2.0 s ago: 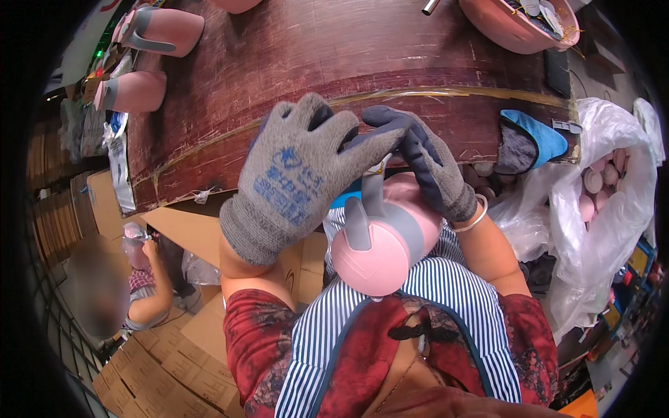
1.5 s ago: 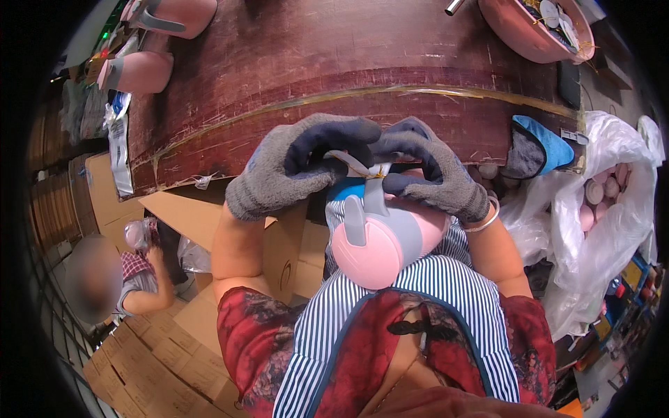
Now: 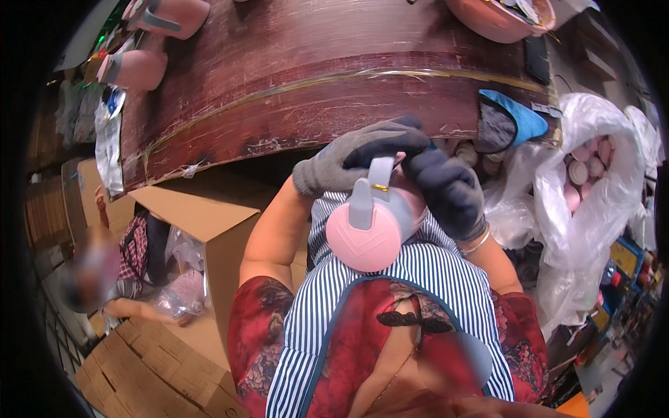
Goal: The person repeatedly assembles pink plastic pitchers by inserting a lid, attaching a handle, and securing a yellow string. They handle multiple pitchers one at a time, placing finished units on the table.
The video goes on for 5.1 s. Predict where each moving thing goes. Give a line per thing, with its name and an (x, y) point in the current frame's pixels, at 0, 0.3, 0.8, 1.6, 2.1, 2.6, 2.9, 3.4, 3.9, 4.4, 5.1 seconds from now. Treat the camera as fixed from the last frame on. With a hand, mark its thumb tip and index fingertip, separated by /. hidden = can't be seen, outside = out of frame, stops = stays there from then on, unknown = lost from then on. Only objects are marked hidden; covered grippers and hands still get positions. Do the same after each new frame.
pink pitcher with grey handle: (385, 212) (271, 173) (139, 113) (132, 105) stops
pink pitcher with grey handle: outside outside outside outside (443, 144) (398, 250) (395, 235) (387, 227) (409, 237) (431, 308) (431, 280)
pink lid with grey lever: hidden hidden hidden hidden (585, 164) (468, 274) (437, 235) (437, 233) (470, 246) (447, 315) (397, 173)
left hand: (385, 184)/(409, 134) (188, 166)/(194, 144) (127, 135)/(106, 149) (199, 17)/(199, 9) (356, 165)/(355, 121) (384, 251)/(392, 213) (380, 242)/(379, 209) (374, 230)/(386, 196) (419, 233)/(427, 196) (398, 248)/(406, 202) (351, 237)/(347, 186)
right hand: (461, 189)/(434, 167) (492, 176)/(484, 152) (445, 149)/(432, 134) (583, 175)/(584, 181) (600, 181)/(611, 148) (463, 311)/(450, 238) (433, 261)/(437, 181) (436, 274)/(436, 197) (458, 254)/(438, 214) (446, 320)/(445, 297) (520, 208)/(519, 192)

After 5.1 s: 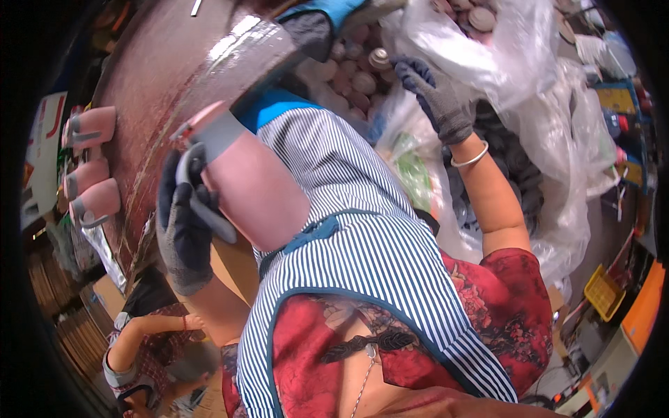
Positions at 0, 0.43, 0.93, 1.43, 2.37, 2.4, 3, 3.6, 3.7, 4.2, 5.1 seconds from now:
pink pitcher with grey handle: (249, 180) (246, 168) (228, 159) (222, 162) (218, 167) (217, 167) (219, 159) (220, 153) (219, 155) (223, 161) (182, 150)
pink lid with grey lever: (199, 120) (203, 120) (201, 125) (195, 126) (186, 130) (186, 131) (186, 122) (189, 117) (188, 119) (191, 116) (160, 116)
bunch of round tags with yellow strings: hidden hidden outside outside (258, 13) stops
round tag with yellow string: hidden hidden hidden hidden (305, 6) (305, 6) outside outside outside (214, 124) (164, 125)
left hand: (181, 185)/(176, 155) (202, 171)/(208, 156) (200, 178)/(214, 165) (200, 176)/(214, 166) (196, 183)/(207, 169) (195, 183)/(207, 169) (191, 174)/(203, 159) (192, 169)/(209, 154) (192, 173)/(206, 156) (219, 168)/(213, 145) (154, 161)/(171, 127)
right hand: (403, 70)/(394, 60) outside outside unknown

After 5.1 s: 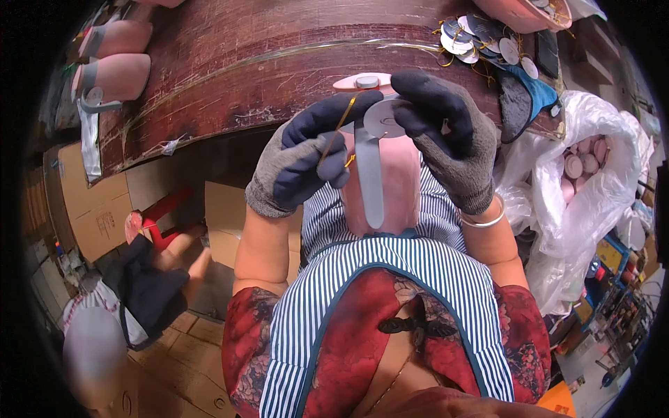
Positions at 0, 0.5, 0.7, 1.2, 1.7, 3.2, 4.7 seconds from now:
pink pitcher with grey handle: (380, 167) (363, 156) (354, 162) (357, 162) (348, 158) (352, 170) (181, 103)
pink lid with grey lever: (366, 83) (344, 77) (337, 85) (409, 105) (417, 117) hidden hidden
round tag with yellow string: (385, 119) (319, 118) (286, 115) (322, 115) (359, 118) (277, 148) hidden
left hand: (322, 142)/(356, 102) (279, 125)/(315, 105) (281, 112)/(287, 86) (329, 129)/(332, 97) (345, 111)/(350, 87) (255, 147)/(257, 145) (146, 114)/(131, 87)
right hand: (408, 128)/(407, 76) (365, 152)/(367, 92) (356, 166)/(356, 113) (393, 189)/(403, 142) (468, 241)/(475, 236) (417, 259)/(442, 177) (439, 115)/(399, 105)

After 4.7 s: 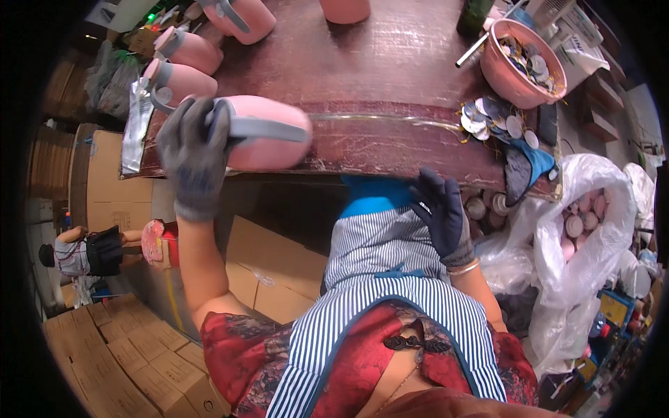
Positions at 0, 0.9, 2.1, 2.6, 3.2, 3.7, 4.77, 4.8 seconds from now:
pink pitcher with grey handle: (254, 133) (194, 95) stops
pink pitcher with grey handle: (345, 9) (345, 9) (430, 229) (427, 252) (416, 214) (418, 227) (405, 213) (405, 213)
pink lid with grey lever: hidden hidden (519, 250) (478, 270) (487, 216) (480, 224) (406, 150) (405, 150)
left hand: (229, 130)/(227, 102) outside (418, 271)/(413, 227) (406, 275)/(404, 234) (455, 263)/(453, 232) (438, 255)/(434, 224) (369, 197)/(386, 193) (368, 199)/(386, 193)
right hand: (454, 181)/(424, 172) (528, 204)/(509, 180) (542, 266)/(551, 215) (460, 301)/(460, 248) (474, 234)/(473, 199) (470, 242)/(482, 184) (534, 137)/(535, 127) (537, 141)/(537, 131)

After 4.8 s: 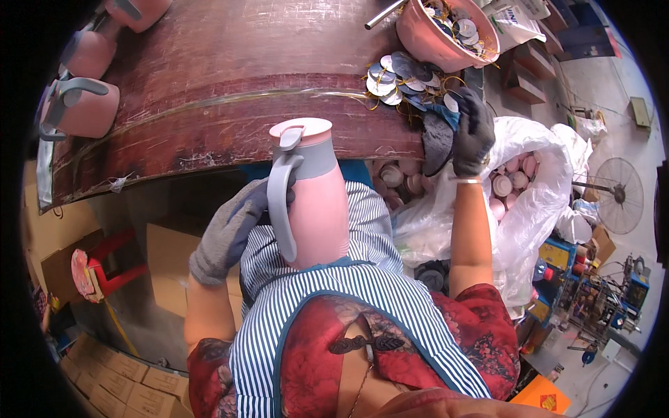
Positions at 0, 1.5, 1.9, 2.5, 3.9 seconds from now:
pink pitcher with grey handle: (311, 199) (297, 215) (292, 212) (285, 200) (286, 219)
pink lid with grey lever: (300, 130) (347, 126) (340, 140) (357, 154) hidden
round tag with yellow string: (451, 102) hidden (294, 201) (327, 187) hidden
left hand: (261, 197)/(284, 183) (226, 199)/(261, 176) (291, 189)/(289, 137) (318, 170)/(335, 153) (204, 196)/(206, 183)
right hand: (462, 106)/(463, 95) (279, 199)/(292, 138) (334, 199)/(350, 145) (408, 252)/(417, 252) (350, 289)/(373, 214)

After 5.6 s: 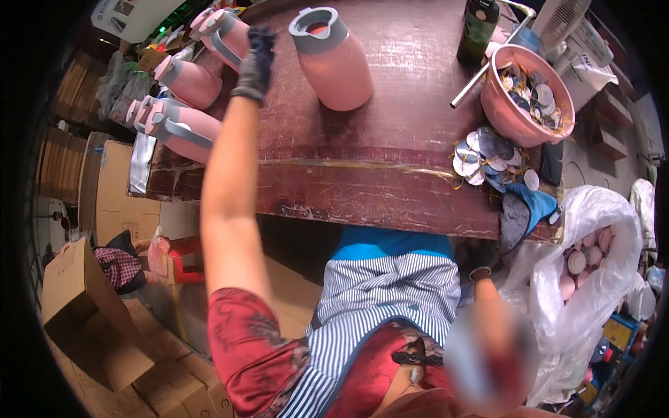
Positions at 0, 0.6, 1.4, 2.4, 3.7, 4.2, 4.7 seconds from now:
pink pitcher with grey handle: (332, 63) (345, 121) (395, 311) (386, 258) (391, 269) (391, 267) (397, 267)
pink lid with grey lever: hidden (512, 267) (439, 361) (466, 282) (395, 214) (394, 213) (404, 213)
round tag with yellow string: hidden hidden hidden hidden (438, 213) (452, 223) (402, 268)
left hand: (250, 46)/(263, 32) (291, 121)/(288, 114) (376, 314)/(378, 290) (411, 306)/(418, 293) (357, 266)/(362, 247) (342, 255)/(361, 250) (370, 275)/(375, 254)
right hand: (466, 245)/(475, 231) (513, 301)/(535, 262) (427, 380)/(417, 352) (466, 289)/(466, 253) (435, 253)/(442, 214) (462, 231)/(460, 219) (410, 273)/(415, 261)

